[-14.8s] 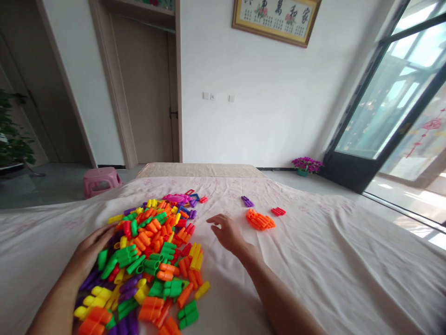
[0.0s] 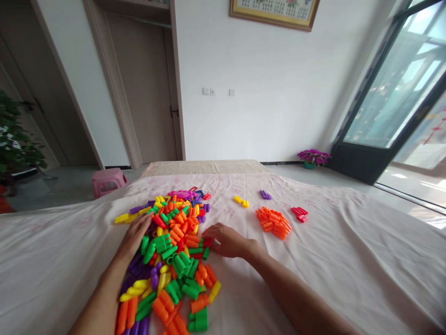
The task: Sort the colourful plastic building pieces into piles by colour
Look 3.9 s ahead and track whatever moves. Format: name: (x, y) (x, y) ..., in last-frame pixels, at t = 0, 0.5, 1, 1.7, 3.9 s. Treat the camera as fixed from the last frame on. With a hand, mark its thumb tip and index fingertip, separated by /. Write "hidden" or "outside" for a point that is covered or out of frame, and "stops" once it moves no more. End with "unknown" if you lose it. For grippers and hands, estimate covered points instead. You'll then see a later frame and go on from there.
red plastic piece: (208, 243) (215, 244) (214, 247) (217, 241) (295, 212)
small green plastic piece: (197, 250) (197, 250) (197, 250) (197, 250) (216, 236)
right hand: (212, 248)/(201, 243) (216, 253)/(209, 245) (215, 253)/(210, 251) (219, 244)/(217, 242) (214, 243)/(211, 233)

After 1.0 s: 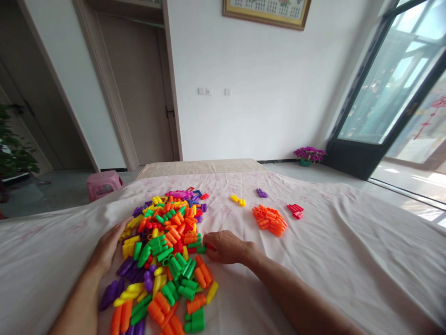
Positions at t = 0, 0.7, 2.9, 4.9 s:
red plastic piece: (210, 247) (213, 240) (290, 209) (290, 209)
small green plastic piece: (195, 245) (195, 245) (210, 235) hidden
right hand: (211, 252)/(206, 251) (215, 243)/(213, 242) (211, 243)/(208, 233) unknown

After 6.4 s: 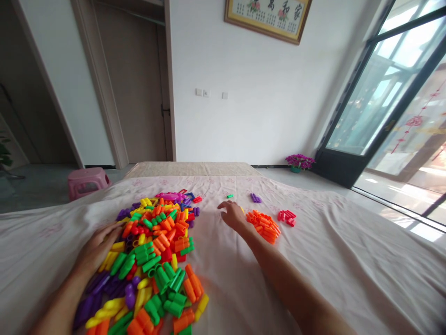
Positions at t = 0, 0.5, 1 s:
green plastic block: (188, 248) (195, 235) (224, 200)
right hand: (223, 215)/(218, 210) (190, 249)/(190, 235) (227, 201)/(228, 196)

